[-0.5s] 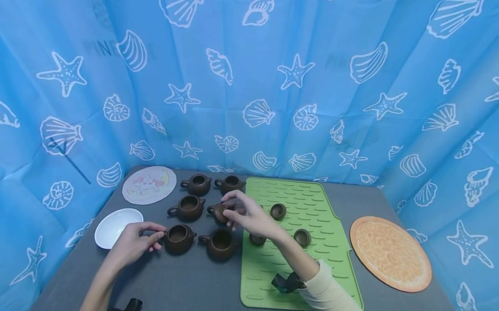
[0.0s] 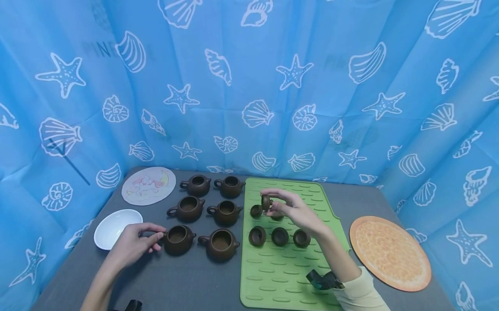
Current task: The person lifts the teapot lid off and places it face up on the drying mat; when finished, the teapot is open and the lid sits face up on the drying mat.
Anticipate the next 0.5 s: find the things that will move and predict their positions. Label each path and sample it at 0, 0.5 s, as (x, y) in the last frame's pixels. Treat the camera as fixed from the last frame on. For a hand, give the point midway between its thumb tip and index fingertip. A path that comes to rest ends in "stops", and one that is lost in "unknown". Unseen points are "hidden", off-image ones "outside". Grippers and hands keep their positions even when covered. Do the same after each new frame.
brown clay teapot lid: (266, 203) (294, 204)
right hand: (271, 197) (296, 204)

